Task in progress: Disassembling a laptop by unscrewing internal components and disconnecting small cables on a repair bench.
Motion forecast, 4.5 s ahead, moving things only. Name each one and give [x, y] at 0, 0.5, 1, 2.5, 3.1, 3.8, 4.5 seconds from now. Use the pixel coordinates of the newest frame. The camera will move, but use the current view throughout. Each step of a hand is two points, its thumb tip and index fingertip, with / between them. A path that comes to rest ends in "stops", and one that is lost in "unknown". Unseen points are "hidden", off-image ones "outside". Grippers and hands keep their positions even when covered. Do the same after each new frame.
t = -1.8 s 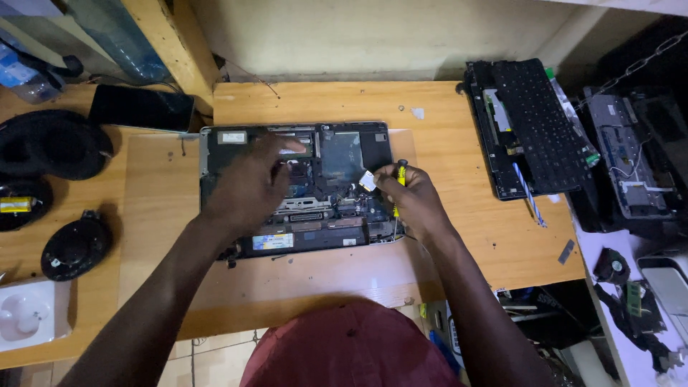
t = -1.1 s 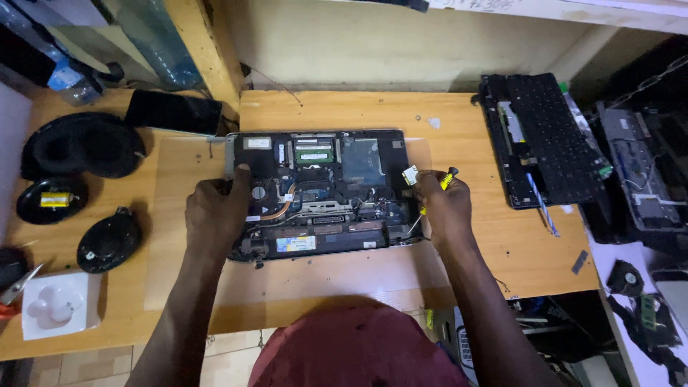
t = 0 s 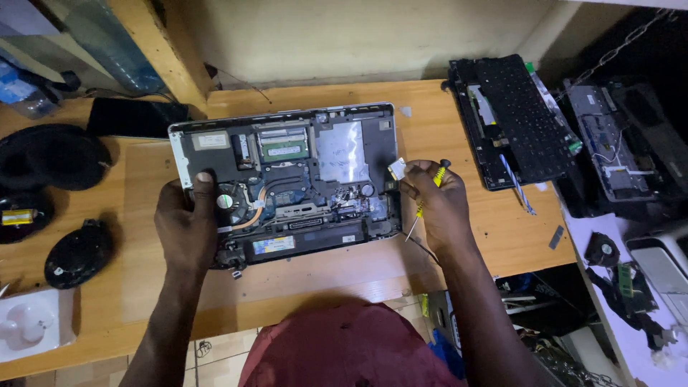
yellow-handled screwdriver: [429, 193] [437, 204] [416, 203] [383, 172] [357, 207] stops
small white-labelled wireless card: [398, 169] [399, 190] [383, 192] [355, 181] stops
thin black antenna cable: [421, 246] [421, 246] hidden [466, 257] [430, 238] [421, 236] [421, 235]
left hand: [201, 172]/[200, 189] [209, 171]/[200, 191] [215, 174]/[193, 200] [334, 211]/[328, 214] [322, 204]/[323, 193] [324, 201]/[324, 199] [325, 206]/[321, 197]
right hand: [406, 170]/[405, 170] [412, 188]/[408, 187] [393, 193]/[389, 191] [368, 163]/[362, 158] [331, 208]/[330, 200] [329, 209]/[340, 193] [338, 206]/[340, 195]

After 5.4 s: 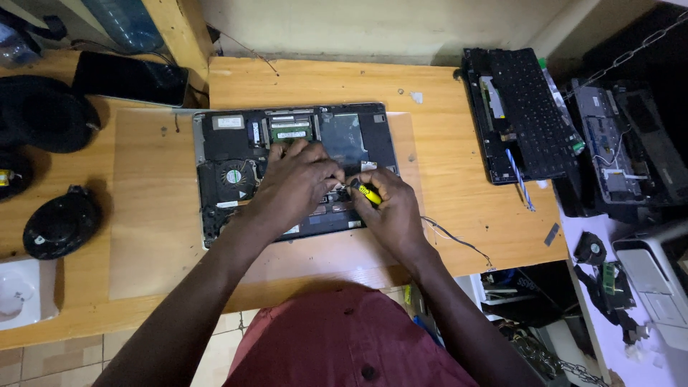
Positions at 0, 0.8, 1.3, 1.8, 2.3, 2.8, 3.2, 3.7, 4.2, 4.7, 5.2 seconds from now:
left hand: [338, 183]/[335, 182] [337, 174]/[338, 169] [339, 176]/[335, 168] [336, 183]/[341, 175] [336, 182]/[343, 176] [329, 176]/[340, 169] [328, 201]/[338, 195] [344, 205]/[343, 182] [345, 209]/[344, 181] [344, 212]/[343, 181] [342, 217]/[341, 180]

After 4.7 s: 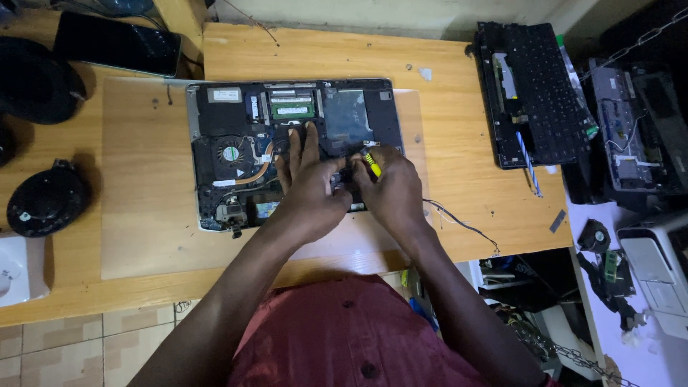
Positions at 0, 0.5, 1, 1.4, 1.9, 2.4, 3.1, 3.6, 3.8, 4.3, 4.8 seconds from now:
left hand: [347, 194]/[346, 161] [345, 198]/[344, 160] [328, 199]/[328, 155] [326, 208]/[330, 162] [326, 189]/[337, 150] [326, 166]/[344, 162] [319, 177]/[347, 162] [325, 182]/[347, 163] [330, 188]/[348, 166] [340, 192]/[350, 165] [332, 193]/[344, 164]
right hand: [355, 160]/[363, 159] [353, 165]/[357, 161] [352, 163]/[359, 161] [354, 165]/[357, 162] [354, 164]/[357, 162] [347, 166]/[359, 164] [350, 162]/[352, 168] [353, 163]/[359, 171] [355, 162]/[360, 173] [349, 164]/[348, 164] [351, 161]/[350, 167]

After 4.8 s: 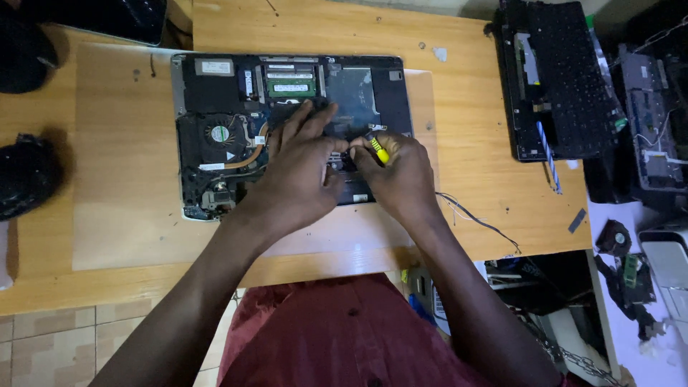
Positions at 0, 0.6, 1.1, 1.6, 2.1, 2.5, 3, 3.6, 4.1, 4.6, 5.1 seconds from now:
thin black antenna cable: [455, 202] [453, 203] [454, 202] hidden hidden hidden hidden hidden hidden hidden [476, 221]
left hand: [334, 181]/[348, 149] [347, 188]/[354, 153] [317, 189]/[333, 157] [342, 206]/[346, 164] [330, 210]/[346, 164] [328, 213]/[344, 167] [374, 212]/[355, 163] [372, 206]/[354, 166] [339, 173]/[329, 142] [346, 149]/[342, 135] [339, 159]/[345, 148]
right hand: [356, 146]/[355, 152] [357, 148]/[359, 150] [353, 151]/[355, 152] [348, 153]/[348, 147] [364, 169]/[349, 152] [363, 169]/[350, 151] [357, 147]/[373, 163] [353, 147]/[358, 164] [358, 154]/[353, 145] [357, 152]/[352, 137] [371, 168]/[363, 147]

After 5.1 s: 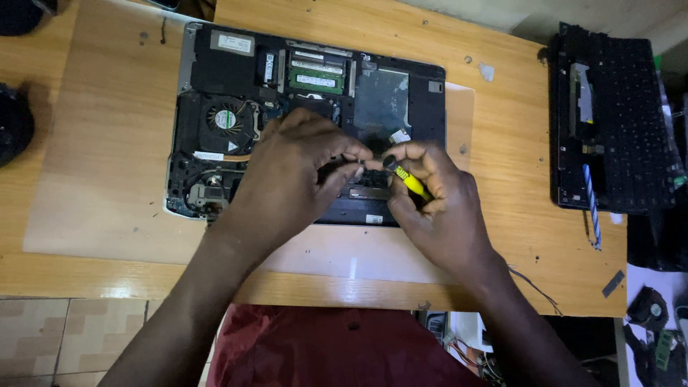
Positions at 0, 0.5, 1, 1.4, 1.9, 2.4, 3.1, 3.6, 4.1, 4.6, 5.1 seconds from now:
yellow-handled screwdriver: [414, 184] [376, 223] [418, 168] [410, 166] [406, 163] [416, 180] [401, 187] [371, 203] [371, 208] [381, 210] [396, 209]
thin black antenna cable: [520, 275] [478, 233] [523, 268] [539, 263] [523, 266] [506, 258] [492, 242] [479, 230] [481, 230] [483, 231] [498, 235]
left hand: [358, 169]/[367, 156] [359, 172]/[366, 157] [366, 171]/[368, 161] [359, 171]/[358, 155] [359, 167]/[358, 160] [354, 167]/[348, 160] [359, 164]/[359, 154] [362, 159]/[362, 157] [370, 158]/[366, 152] [362, 162]/[360, 155] [367, 159]/[353, 160]
right hand: [394, 185]/[388, 159] [382, 224]/[364, 191] [385, 160]/[392, 168] [376, 165]/[372, 166] [376, 156]/[377, 158] [396, 172]/[388, 162] [390, 189]/[380, 171] [371, 206]/[369, 173] [371, 206]/[367, 179] [371, 208]/[369, 178] [378, 212]/[376, 176]

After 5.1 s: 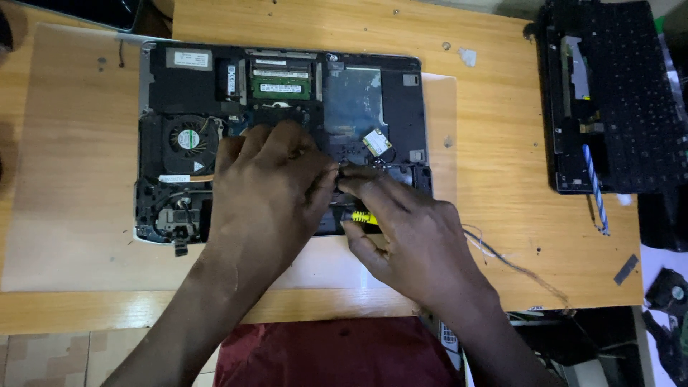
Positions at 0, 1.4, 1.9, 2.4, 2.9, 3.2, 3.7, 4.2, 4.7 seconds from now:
yellow-handled screwdriver: [368, 218] [355, 239] [358, 232] [355, 242] [352, 246] [352, 245] [358, 228] [367, 229] [366, 240]
thin black antenna cable: [477, 239] [472, 237] [471, 237] [470, 237] [473, 239] [473, 239] [475, 239] [487, 246] [476, 261]
left hand: [332, 168]/[319, 170] [318, 174]/[324, 172] [308, 173]/[329, 166] [316, 174]/[326, 175] [314, 166]/[326, 167] [318, 168]/[329, 168] [315, 165]/[330, 165] [332, 162]/[334, 161] [330, 171]/[340, 161]
right hand: [350, 224]/[343, 185] [331, 243]/[341, 216] [326, 240]/[352, 219] [334, 244]/[348, 236] [330, 247]/[346, 239] [330, 248]/[349, 242] [322, 240]/[351, 217] [345, 242]/[358, 217] [336, 241]/[360, 233]

